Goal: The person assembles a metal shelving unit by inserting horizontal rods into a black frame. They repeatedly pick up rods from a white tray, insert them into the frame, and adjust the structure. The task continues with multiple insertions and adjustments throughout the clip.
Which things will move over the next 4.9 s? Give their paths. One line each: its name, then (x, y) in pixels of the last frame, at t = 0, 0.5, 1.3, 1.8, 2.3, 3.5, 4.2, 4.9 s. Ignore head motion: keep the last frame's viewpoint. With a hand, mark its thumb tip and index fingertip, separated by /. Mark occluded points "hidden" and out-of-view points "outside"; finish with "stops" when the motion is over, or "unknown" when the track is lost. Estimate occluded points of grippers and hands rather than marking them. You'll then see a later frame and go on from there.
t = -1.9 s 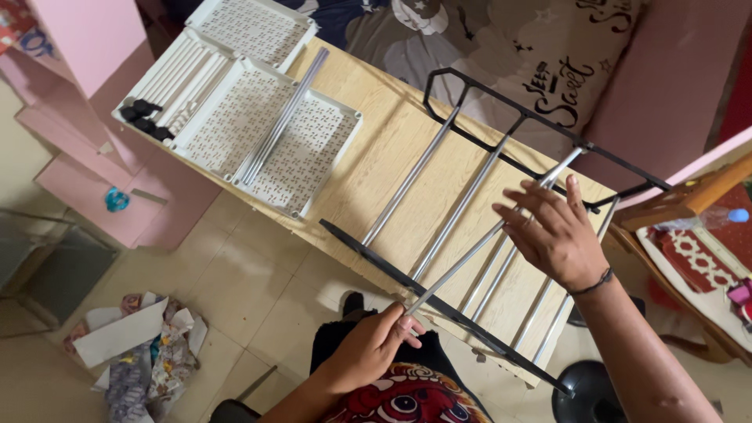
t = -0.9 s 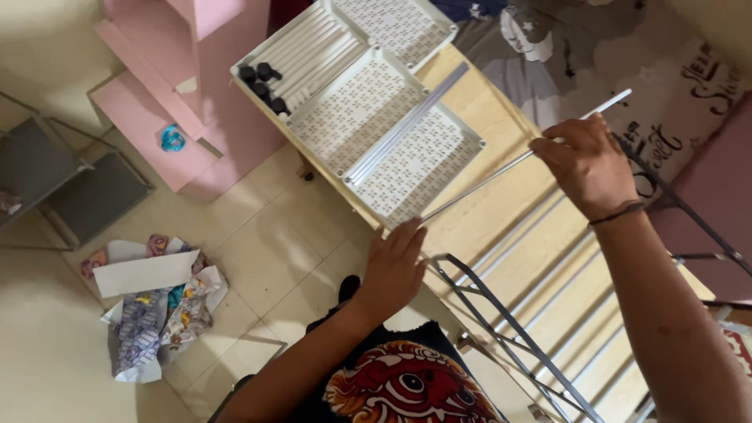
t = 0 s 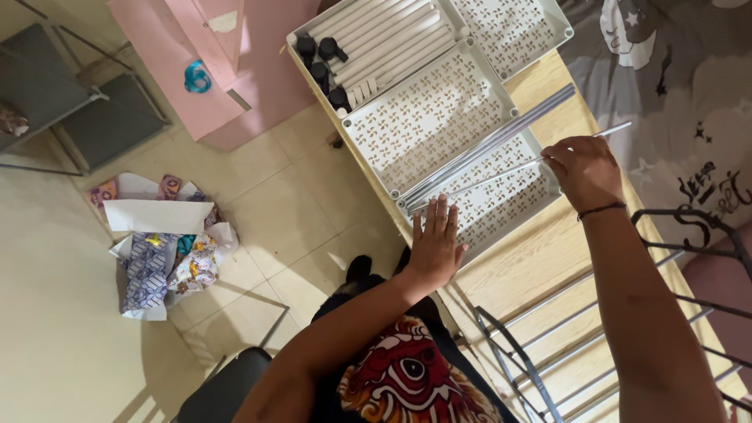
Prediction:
black rack frame with metal rods: (611, 335) (611, 335) (611, 335) (611, 335) (611, 335) (611, 335) (611, 335) (596, 326)
silver metal rod: (521, 167) (501, 157) (495, 150) stops
left hand: (465, 244)/(453, 205) (458, 239)/(444, 201) (457, 237)/(443, 199) (459, 233)/(443, 196) (461, 235)/(448, 197) (474, 338)/(488, 295) (499, 355)/(511, 324) (496, 366)/(506, 330)
right hand: (546, 160)/(548, 155) (529, 145)/(532, 138) (524, 137)/(527, 133) (526, 137)/(529, 130) (535, 158)/(534, 149) outside/(585, 412) outside outside

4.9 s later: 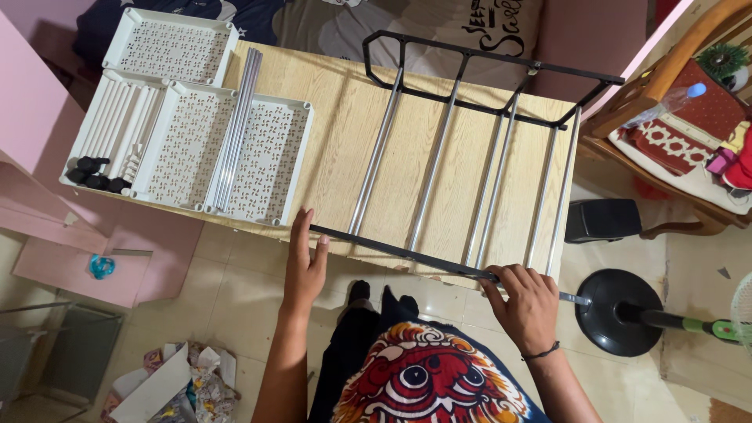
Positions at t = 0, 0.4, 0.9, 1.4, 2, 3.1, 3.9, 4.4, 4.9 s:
black rack frame with metal rods: (461, 162) (455, 163) (476, 179) (482, 188) (483, 175) (500, 186) (479, 151) (471, 151) (467, 151)
left hand: (324, 236)/(310, 210) (324, 239)/(314, 218) (337, 263)/(338, 253) (328, 244)/(333, 249) (292, 221)/(305, 212) (352, 247)/(352, 250) (358, 209)/(355, 214) (357, 200)/(354, 205) (357, 199)/(353, 206)
right hand: (483, 280)/(491, 274) (484, 283)/(496, 276) (555, 277)/(574, 266) (631, 224)/(666, 172) (594, 266)/(610, 256) (603, 81)/(614, 67) (494, 239)/(509, 201) (496, 230)/(507, 192) (495, 227)/(506, 189)

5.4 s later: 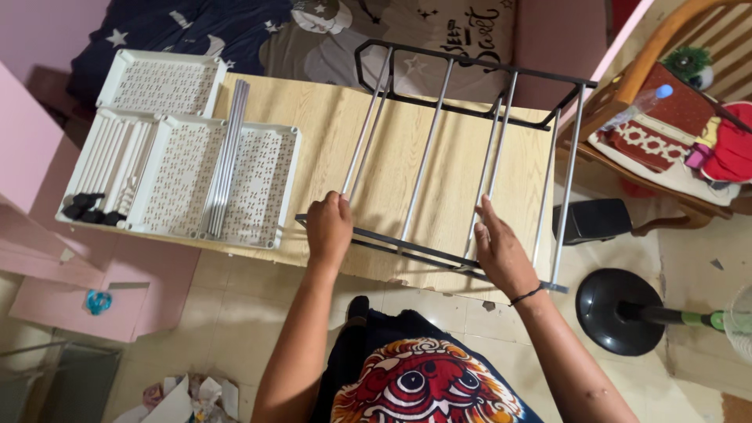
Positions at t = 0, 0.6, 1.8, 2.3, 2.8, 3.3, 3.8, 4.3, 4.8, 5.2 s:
black rack frame with metal rods: (456, 162) (485, 166) (433, 134) (425, 142) (425, 148) (425, 143) (427, 147) (436, 148) stops
silver metal rod: (569, 186) (569, 186) (569, 186) (368, 211) (363, 216) (363, 207) (404, 233) (410, 235) stops
left hand: (345, 198)/(343, 203) (354, 120)/(353, 116) (331, 198)/(330, 213) (328, 190)/(332, 214) (327, 190)/(331, 221) (312, 184)/(319, 176) (357, 234)/(358, 228) (363, 231)/(353, 229) (362, 233)/(353, 233) (360, 237)/(362, 229)
right hand: (477, 226)/(486, 194) (426, 235)/(436, 206) (362, 162)/(380, 168) (331, 234)/(342, 224) (335, 221)/(345, 228) (339, 224)/(343, 207) (510, 259)/(542, 240) (516, 260)/(554, 249) stops

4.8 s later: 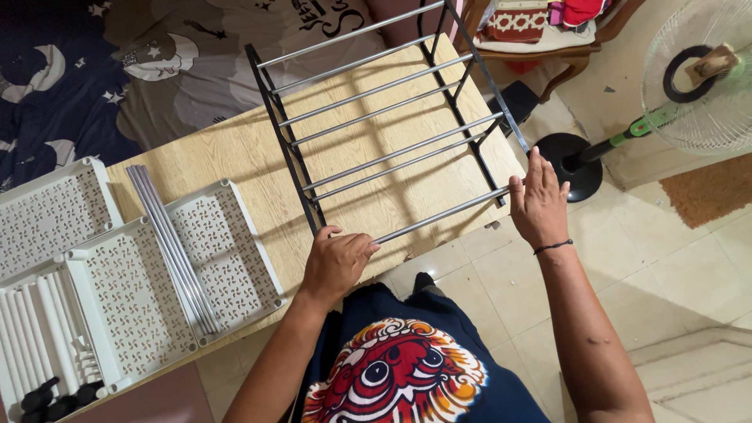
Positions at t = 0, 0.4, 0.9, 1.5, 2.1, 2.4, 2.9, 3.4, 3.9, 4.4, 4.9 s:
silver metal rod: (432, 217) (432, 218) (432, 217) (429, 216) (429, 210) (426, 214) (409, 238) (313, 243) (201, 259) (148, 243) (142, 250)
left hand: (377, 245)/(368, 250) (379, 250)/(374, 241) (377, 243)/(365, 250) (374, 242)/(366, 245) (358, 247)/(353, 242) (354, 260)/(348, 254) (343, 304)/(335, 300) (310, 354)/(308, 352) (260, 360)/(253, 352) (243, 343)/(211, 333) (251, 329)/(215, 324)
right hand: (513, 178)/(537, 149) (514, 175)/(537, 147) (513, 175)/(536, 147) (513, 174)/(537, 144) (507, 175)/(536, 142) (501, 178)/(529, 143) (472, 184)/(461, 164) (347, 259)/(322, 219) (237, 302)/(232, 279) (183, 269)/(180, 254) (182, 268)/(184, 257)

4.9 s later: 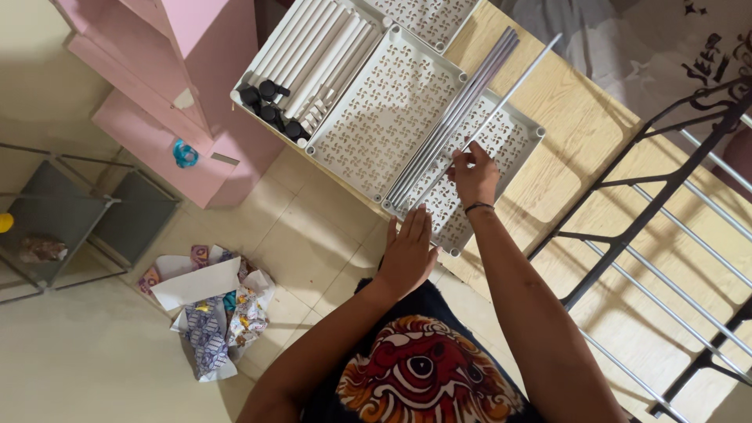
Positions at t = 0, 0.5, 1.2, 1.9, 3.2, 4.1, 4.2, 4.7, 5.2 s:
black rack frame with metal rods: (664, 264) (664, 264) (664, 264) (664, 264) (669, 279) (666, 280) stops
silver metal rod: (484, 122) (462, 130) (457, 135) stops
silver metal rod: (701, 318) (701, 318) (701, 318) (701, 318) (678, 333) stops
left hand: (438, 251)/(426, 216) (435, 252)/(424, 217) (431, 252)/(422, 218) (476, 265)/(478, 233) (615, 245)/(591, 252) (606, 243)/(585, 252) (607, 244)/(587, 253) stops
right hand: (457, 152)/(463, 143) (442, 154)/(457, 145) (451, 157)/(459, 154) (511, 293)/(509, 275) (638, 291)/(640, 302) (634, 290)/(629, 289) (633, 290)/(628, 289) (631, 291)/(632, 283) (630, 293)/(624, 288)

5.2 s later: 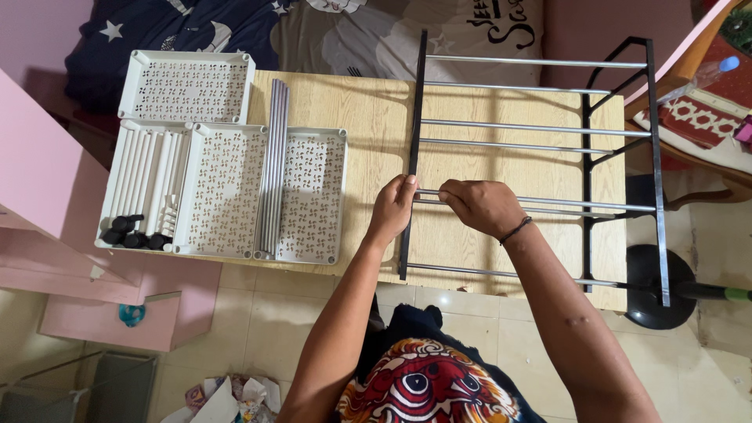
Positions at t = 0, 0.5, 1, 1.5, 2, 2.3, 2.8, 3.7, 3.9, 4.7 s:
black rack frame with metal rods: (531, 170) (531, 169) (532, 172) (529, 171) (531, 172) (529, 170) (531, 171) (530, 168) (533, 169) (503, 167)
left hand: (413, 176)/(418, 190) (416, 179)/(419, 191) (414, 181)/(420, 192) (413, 181)/(418, 192) (414, 181)/(418, 195) (414, 182)/(415, 195) (410, 181)/(418, 195) (406, 177)/(416, 197) (405, 175)/(416, 178) (448, 200)/(442, 194)
right hand: (441, 194)/(443, 193) (443, 195)/(446, 192) (444, 198)/(447, 196) (438, 206)/(445, 192) (440, 197)/(443, 197) (427, 202)/(433, 193) (430, 200)/(435, 199) (432, 200)/(434, 196) (432, 198)/(435, 191) (628, 208)/(673, 184)

